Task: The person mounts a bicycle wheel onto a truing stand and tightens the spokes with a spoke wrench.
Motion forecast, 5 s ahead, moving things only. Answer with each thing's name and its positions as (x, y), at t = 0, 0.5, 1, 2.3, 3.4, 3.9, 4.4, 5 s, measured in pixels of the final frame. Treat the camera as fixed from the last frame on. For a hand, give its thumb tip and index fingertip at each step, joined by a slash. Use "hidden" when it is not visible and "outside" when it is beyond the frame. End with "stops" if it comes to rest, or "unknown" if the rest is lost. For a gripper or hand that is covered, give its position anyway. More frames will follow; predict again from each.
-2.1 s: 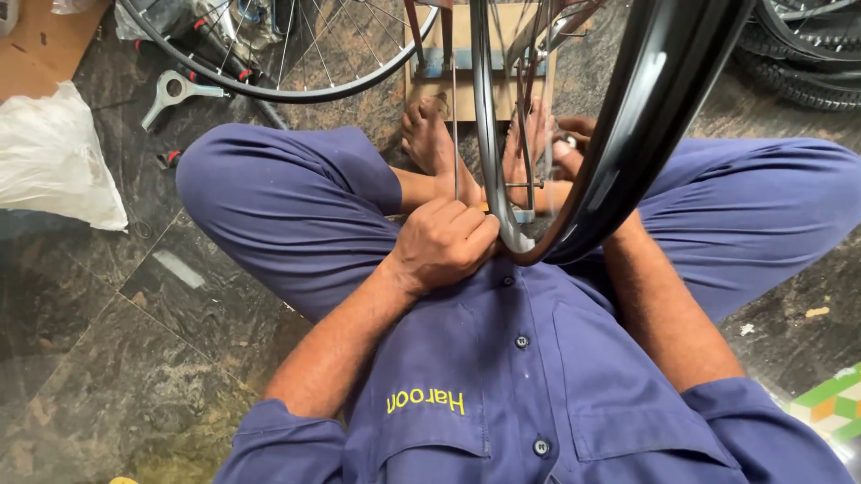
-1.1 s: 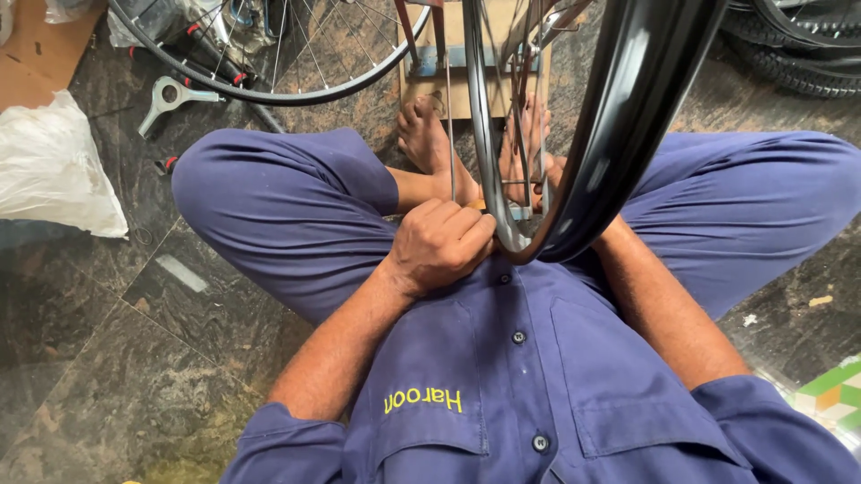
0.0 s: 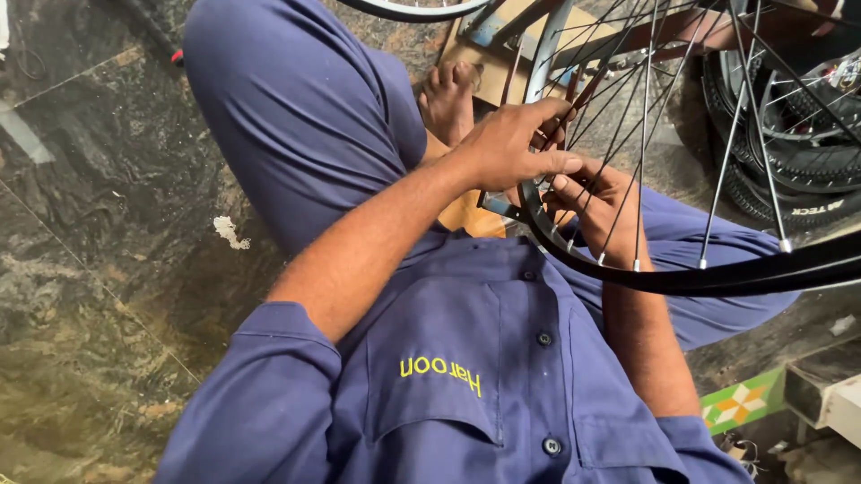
black-rimmed spoked bicycle wheel: (700, 101) (699, 98) (701, 97) (699, 92) (701, 86) (700, 86) (710, 79) (719, 62)
small round metal spoke wrench: (546, 184) (545, 188) (553, 172) (546, 203) (552, 188) (590, 170) (579, 179) (562, 193)
left hand: (575, 166)/(565, 109) (576, 168)/(569, 113) (572, 161)/(564, 114) (584, 154)/(572, 136) (597, 158)/(573, 108) (561, 141)/(566, 124) (548, 188)/(543, 161) (554, 203)/(571, 197)
right hand: (560, 178)/(554, 161) (554, 178)/(554, 172) (531, 171)/(553, 161) (551, 218)/(551, 189) (540, 199)/(549, 188) (581, 187)/(584, 166) (555, 196)/(557, 175) (564, 242)/(574, 232)

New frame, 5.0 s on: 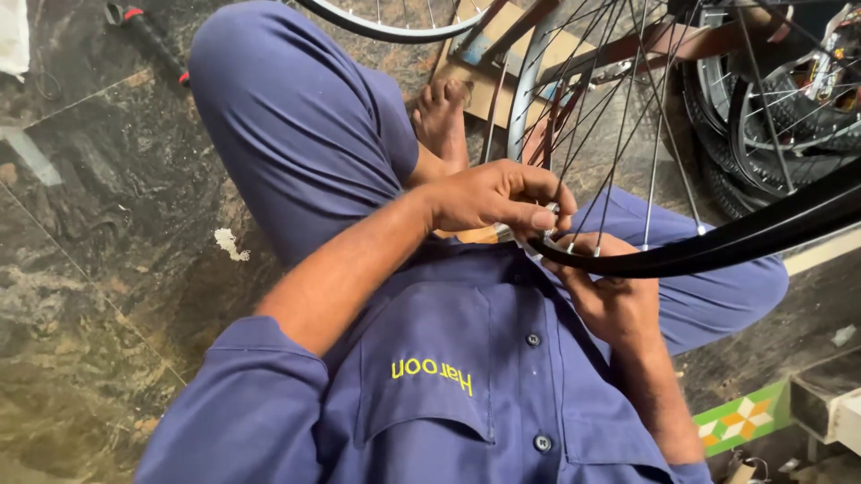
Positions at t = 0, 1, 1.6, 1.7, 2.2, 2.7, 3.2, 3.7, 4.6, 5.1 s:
black-rimmed spoked bicycle wheel: (686, 94) (677, 108) (688, 103) (681, 115) (702, 118) (560, 85) (571, 111) (676, 157) (670, 130) (661, 130)
small round metal spoke wrench: (552, 212) (535, 194) (529, 192) (535, 189) (563, 175) (571, 190) (559, 201) (548, 210) (552, 215) (541, 217)
left hand: (544, 222)/(560, 216) (543, 164)/(543, 150) (539, 201)/(544, 139) (531, 195)/(533, 153) (633, 294)/(628, 266) (516, 251)/(517, 251) (517, 259)/(505, 254) (528, 267)/(527, 253) (571, 192)/(563, 146) (570, 190)/(564, 143)
right hand: (555, 258)/(564, 249) (536, 201)/(536, 179) (551, 209)/(547, 183) (542, 209)/(537, 184) (570, 174)/(583, 167) (576, 187)/(590, 181) (546, 221)/(545, 218) (544, 218)/(541, 213) (559, 218)/(555, 199) (553, 224)/(559, 204)

